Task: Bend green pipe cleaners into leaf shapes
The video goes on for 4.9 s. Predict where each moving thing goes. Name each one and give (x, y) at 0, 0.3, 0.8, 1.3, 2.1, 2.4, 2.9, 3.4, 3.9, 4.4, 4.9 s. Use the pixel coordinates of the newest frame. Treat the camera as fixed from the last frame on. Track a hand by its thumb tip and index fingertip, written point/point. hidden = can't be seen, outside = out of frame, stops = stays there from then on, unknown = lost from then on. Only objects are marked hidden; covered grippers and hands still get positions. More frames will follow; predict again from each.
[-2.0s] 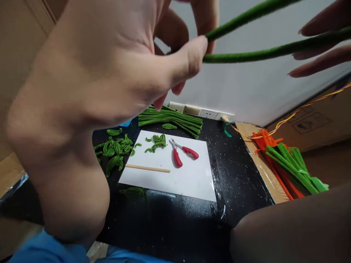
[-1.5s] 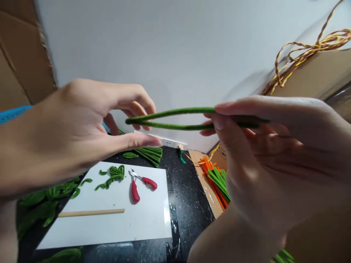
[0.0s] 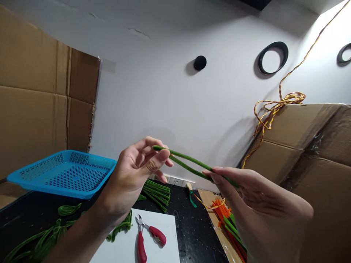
green pipe cleaner: (192, 160) (189, 159) (178, 157) (179, 158) (170, 145) (166, 146) (180, 160) (177, 147) (167, 158) (207, 159) (170, 237)
left hand: (176, 149)/(165, 154) (166, 143)/(159, 149) (166, 155)/(150, 160) (172, 161)/(165, 165) (159, 139)/(148, 143) (162, 142)/(151, 147) (178, 165)/(164, 164) (173, 151)/(158, 157) (147, 133)/(139, 135) (188, 184)/(183, 171) (188, 176)/(184, 187)
right hand: (210, 174)/(214, 169) (219, 172)/(221, 171) (229, 165)/(229, 168) (235, 160)/(236, 162) (190, 192)/(204, 145) (180, 179)/(179, 163) (171, 174)/(167, 180) (177, 175)/(173, 191) (190, 179)/(185, 192) (234, 162)/(218, 166) (191, 166)/(188, 168)

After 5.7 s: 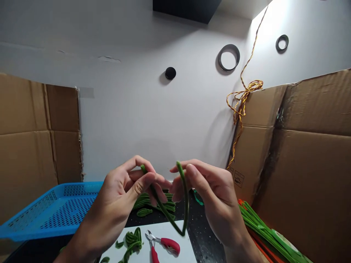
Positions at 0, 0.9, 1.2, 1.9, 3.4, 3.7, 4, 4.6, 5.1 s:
green pipe cleaner: (169, 218) (164, 209) (163, 210) (155, 219) (161, 214) (160, 215) (148, 215) (153, 204) (165, 208)
left hand: (160, 171)/(156, 179) (173, 174)/(174, 172) (172, 173)/(171, 165) (165, 170)/(162, 166) (166, 174)/(164, 171) (164, 173)/(162, 173) (164, 172)/(160, 173) (161, 168)/(166, 165) (169, 182)/(160, 171)
right hand: (184, 169)/(169, 178) (179, 172)/(174, 174) (176, 173)/(172, 156) (173, 175)/(165, 167) (170, 177)/(162, 171) (169, 177)/(163, 177) (167, 177)/(160, 179) (170, 173)/(164, 168) (170, 174)/(168, 160)

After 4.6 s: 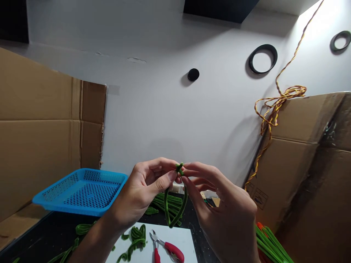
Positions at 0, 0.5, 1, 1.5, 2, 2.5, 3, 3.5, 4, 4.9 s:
green pipe cleaner: (168, 206) (180, 213) (195, 201) (215, 163) (200, 155) (200, 174) (193, 168) (186, 169) (178, 165) (172, 169)
left hand: (180, 170)/(183, 167) (186, 187)/(176, 173) (196, 183)/(195, 191) (197, 176)/(191, 180) (178, 162)/(181, 170) (182, 169)/(179, 181) (187, 167)/(184, 174) (183, 166)/(180, 170) (174, 161)/(170, 167) (171, 163)/(169, 174)
right hand: (187, 177)/(182, 170) (188, 178)/(188, 162) (207, 173)/(210, 160) (229, 159)/(243, 149) (190, 183)/(194, 157) (197, 173)/(196, 171) (196, 162)/(208, 154) (190, 165)/(194, 163) (190, 163)/(195, 164) (185, 180)/(176, 172)

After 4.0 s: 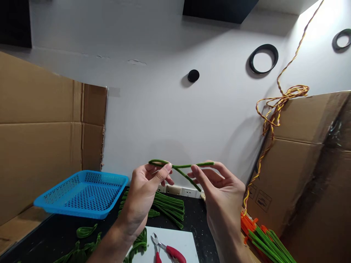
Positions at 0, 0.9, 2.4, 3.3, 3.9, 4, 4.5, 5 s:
green pipe cleaner: (178, 167) (173, 171) (180, 173) (183, 174) (180, 170) (179, 169) (185, 176) (181, 182)
left hand: (175, 163)/(170, 169) (172, 165)/(170, 176) (185, 175)/(179, 177) (186, 172)/(184, 187) (188, 175)/(186, 175) (186, 173)/(181, 176) (192, 180)/(185, 185) (187, 179)/(179, 189)
right hand: (191, 166)/(196, 166) (186, 182)/(176, 174) (190, 181)/(181, 180) (185, 179)/(183, 175) (183, 182)/(181, 172) (187, 180)/(185, 168) (195, 180)/(188, 177) (189, 185)/(182, 181)

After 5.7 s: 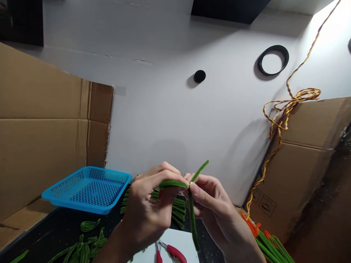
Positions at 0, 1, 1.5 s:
green pipe cleaner: (189, 186) (200, 183) (203, 183)
left hand: (181, 181)/(187, 190) (188, 168)/(185, 173) (197, 189)/(195, 180)
right hand: (187, 189)/(182, 192) (194, 177)/(194, 186) (198, 174)/(195, 184)

